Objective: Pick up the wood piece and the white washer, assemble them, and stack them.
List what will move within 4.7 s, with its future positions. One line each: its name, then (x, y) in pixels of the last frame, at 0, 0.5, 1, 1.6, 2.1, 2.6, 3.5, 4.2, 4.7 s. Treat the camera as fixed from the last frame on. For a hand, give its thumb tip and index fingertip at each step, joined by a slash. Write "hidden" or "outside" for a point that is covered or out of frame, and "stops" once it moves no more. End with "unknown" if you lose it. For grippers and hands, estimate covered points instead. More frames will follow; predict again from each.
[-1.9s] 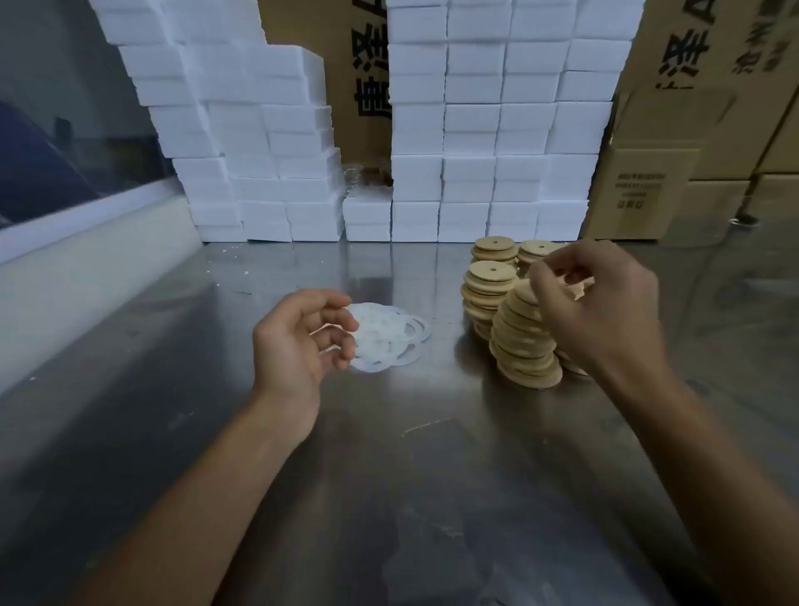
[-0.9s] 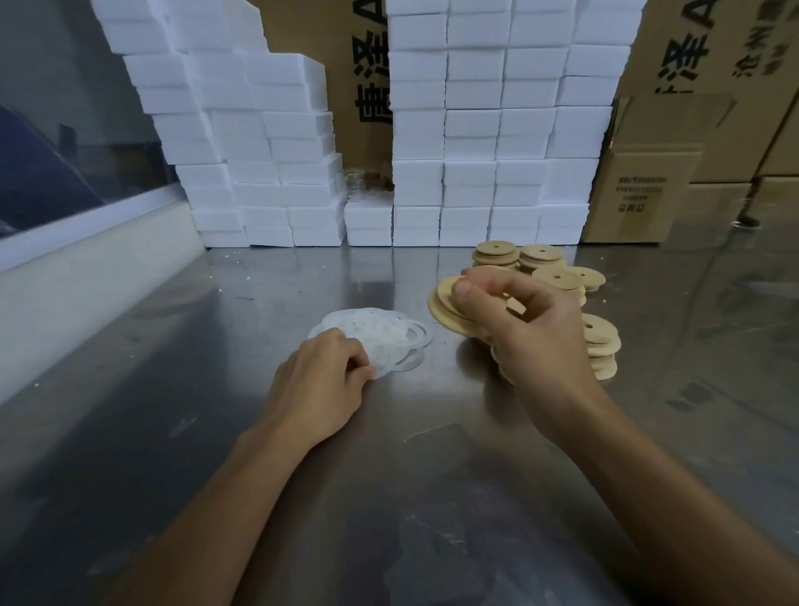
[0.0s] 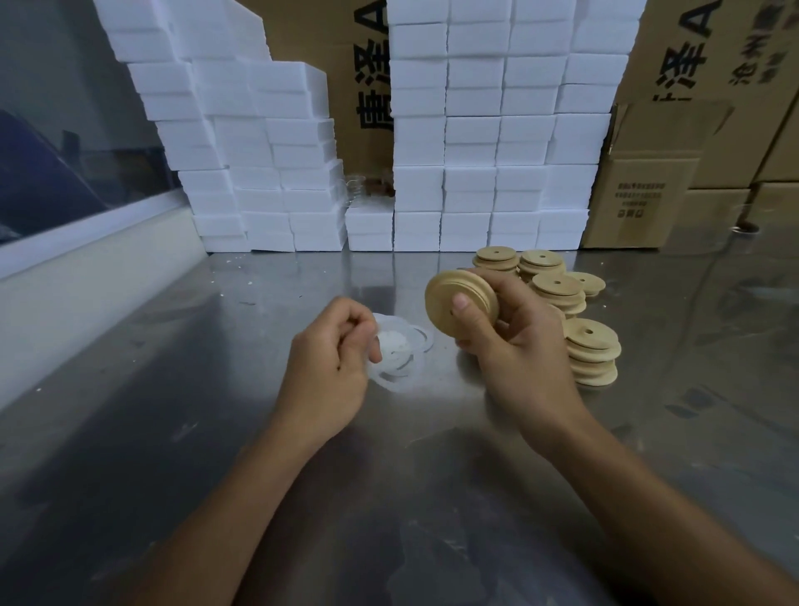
round wooden disc: (459, 304) (421, 352) (414, 352) (404, 367) (403, 363) (403, 365) (409, 354) (405, 358) (414, 354)
translucent white ring washer: (390, 356) (415, 351) (413, 351) (404, 371) (403, 367) (402, 372) (409, 355) (405, 365) (414, 360)
left hand: (362, 323)/(374, 339) (382, 320)/(388, 338) (391, 337)/(396, 336) (377, 355)/(381, 353) (371, 366)/(371, 368) (386, 356)/(388, 359) (381, 348)/(382, 348) (387, 352)/(388, 348) (402, 350)/(400, 346)
right hand: (457, 298)/(455, 279) (427, 322)/(411, 317) (429, 329)/(427, 334) (423, 359)/(424, 356) (427, 362)/(429, 361) (420, 359)/(422, 358) (436, 348)/(437, 353) (428, 355)/(428, 355) (434, 349)/(434, 353)

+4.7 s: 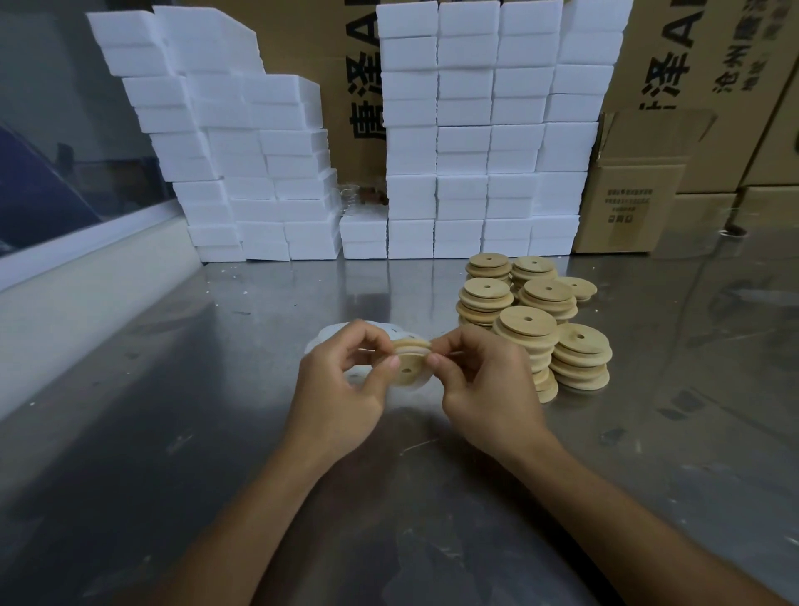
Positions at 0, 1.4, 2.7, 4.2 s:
round wooden disc: (408, 362) (402, 376) (396, 360) (254, 339)
translucent white ring washer: (408, 367) (404, 373) (395, 357) hidden
left hand: (396, 358)/(394, 355) (393, 362)/(391, 362) (376, 349)/(372, 355) (258, 368)/(256, 358)
right hand: (428, 357)/(428, 361) (418, 357)/(423, 363) (420, 343)/(424, 353) (415, 360)/(414, 362)

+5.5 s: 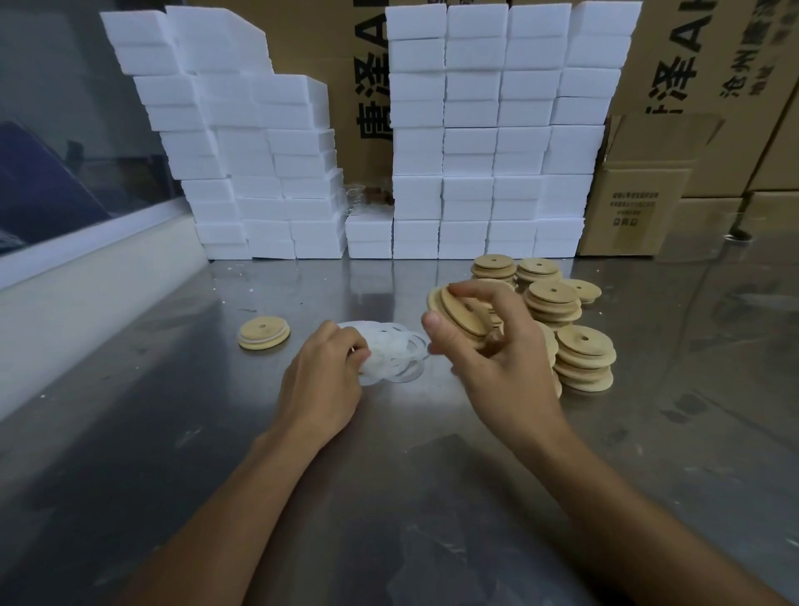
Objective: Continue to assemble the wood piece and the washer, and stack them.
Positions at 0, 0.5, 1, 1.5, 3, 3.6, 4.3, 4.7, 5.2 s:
round wooden disc: (459, 315) (445, 351) (436, 363) (416, 368) (411, 352) (406, 349) (407, 364) (401, 363) (411, 362)
translucent white ring washer: hidden (360, 326) (421, 379) (415, 366) (410, 357) (404, 355) (407, 370) (401, 368) (410, 365)
left hand: (359, 346)/(359, 354) (347, 321)/(357, 334) (404, 350)/(407, 363) (402, 348)/(398, 348) (379, 351)/(382, 352) (381, 341)/(380, 343) (392, 356)/(394, 348) (385, 354)/(392, 351) (393, 352)/(390, 349)
right hand: (426, 317)/(443, 297) (435, 343)/(427, 336) (426, 348)/(419, 347) (430, 340)/(432, 346) (438, 345)/(440, 356) (431, 345)/(433, 348) (426, 356)/(424, 358) (421, 356)/(422, 356) (428, 353)/(429, 357)

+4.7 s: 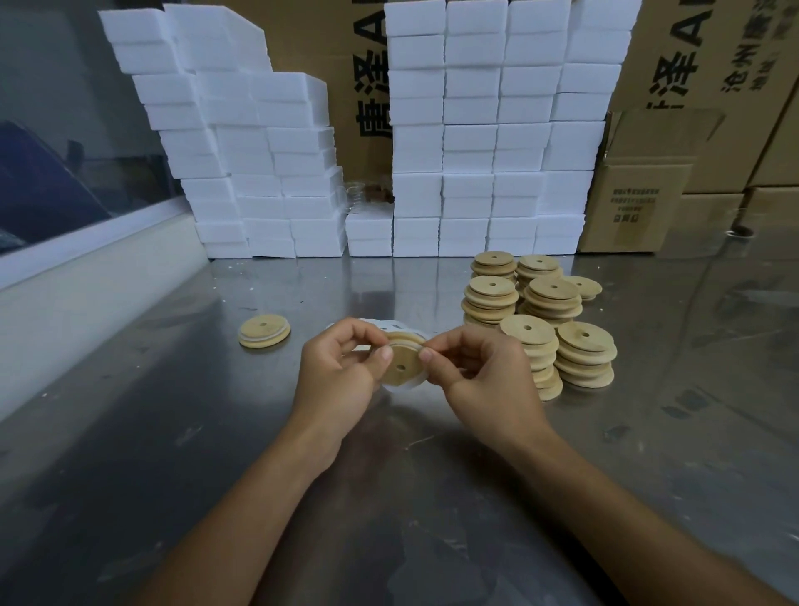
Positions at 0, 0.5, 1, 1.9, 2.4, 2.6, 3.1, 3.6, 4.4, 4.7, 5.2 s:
round wooden disc: (401, 360) (410, 359) (404, 361) (410, 368) (410, 361) (411, 366) (405, 363) (407, 358) (398, 354) (420, 355) (342, 309)
translucent white ring washer: (401, 365) (410, 362) (405, 365) (411, 371) (411, 363) (413, 371) (406, 363) (407, 358) (399, 353) (421, 353) hidden
left hand: (385, 352)/(392, 348) (393, 349)/(390, 346) (387, 350)/(391, 346) (399, 356)/(400, 353) (392, 348)/(396, 346) (401, 353)/(407, 350) (388, 350)/(389, 349) (384, 345)/(385, 345) (374, 340)/(377, 338) (386, 349)/(389, 353) (314, 327)/(322, 336)
right hand: (421, 353)/(422, 353) (427, 350)/(428, 354) (425, 353)/(429, 357) (431, 356)/(432, 360) (428, 353)/(427, 353) (427, 354)/(424, 355) (423, 344)/(424, 347) (430, 339)/(431, 346) (420, 348)/(424, 345) (443, 338)/(439, 338) (435, 339)/(432, 338)

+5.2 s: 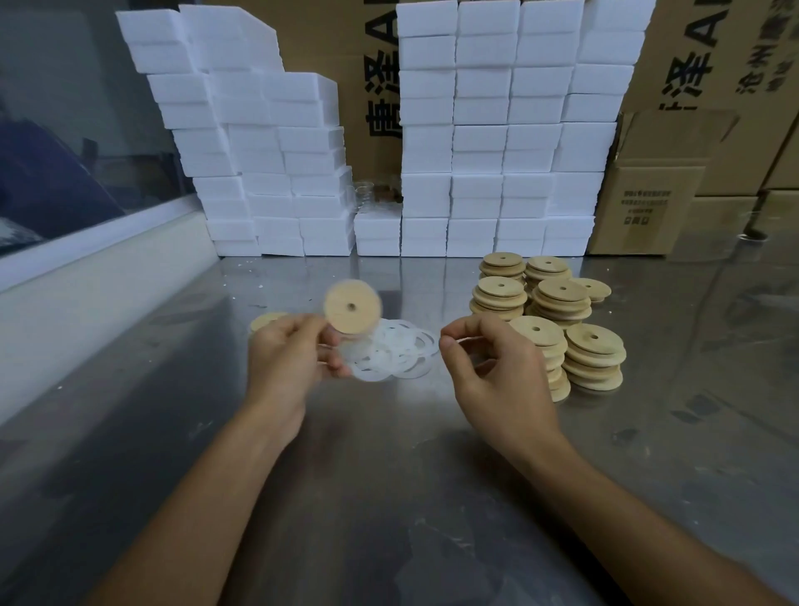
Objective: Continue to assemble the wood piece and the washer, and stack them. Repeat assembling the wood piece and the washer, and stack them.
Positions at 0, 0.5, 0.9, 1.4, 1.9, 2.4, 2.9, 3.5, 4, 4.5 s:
round wooden disc: (352, 307) (277, 310) stops
round wooden disc: (536, 331) (536, 331) (532, 330) (528, 328) (492, 311) (488, 323) (460, 333) (436, 352) (432, 355) (427, 354)
left hand: (323, 325)/(331, 334) (265, 315)/(270, 316) (259, 332)/(263, 326) (404, 377)/(388, 360) (391, 364)/(388, 361) (375, 350)/(372, 360) (401, 330)/(408, 346) (405, 326)/(412, 333) (413, 333)/(417, 339) (399, 337)/(403, 345)
right hand: (443, 338)/(441, 337) (438, 337)/(437, 337) (485, 308)/(486, 302) (497, 334)/(513, 318) (458, 305)/(491, 285) (444, 324)/(480, 283) (456, 310)/(447, 314) (454, 324)/(453, 331) (445, 333)/(445, 340) (445, 342)/(448, 349)

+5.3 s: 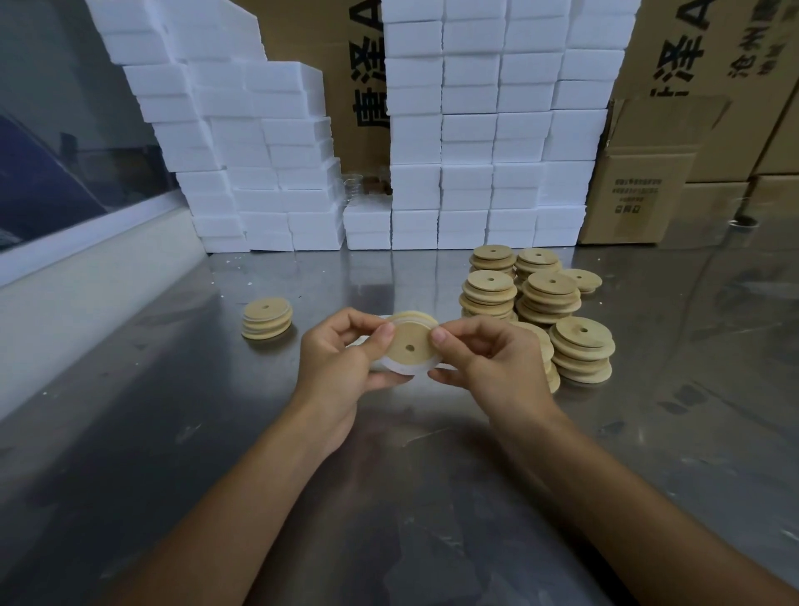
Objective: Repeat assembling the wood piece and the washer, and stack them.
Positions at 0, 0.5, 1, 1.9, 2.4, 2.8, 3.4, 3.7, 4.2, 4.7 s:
left hand: (391, 328)/(389, 335) (400, 334)/(399, 335) (401, 331)/(396, 334) (413, 328)/(408, 333) (398, 322)/(394, 329) (403, 322)/(397, 328) (405, 328)/(410, 327) (401, 324)/(401, 327) (389, 327)/(393, 325) (403, 322)/(407, 321)
right hand: (433, 333)/(432, 336) (440, 337)/(438, 335) (437, 326)/(444, 333) (436, 324)/(443, 332) (436, 323)/(440, 327) (446, 321)/(448, 329) (437, 322)/(443, 334) (439, 318)/(446, 331) (437, 323)/(439, 334) (438, 332)/(439, 333)

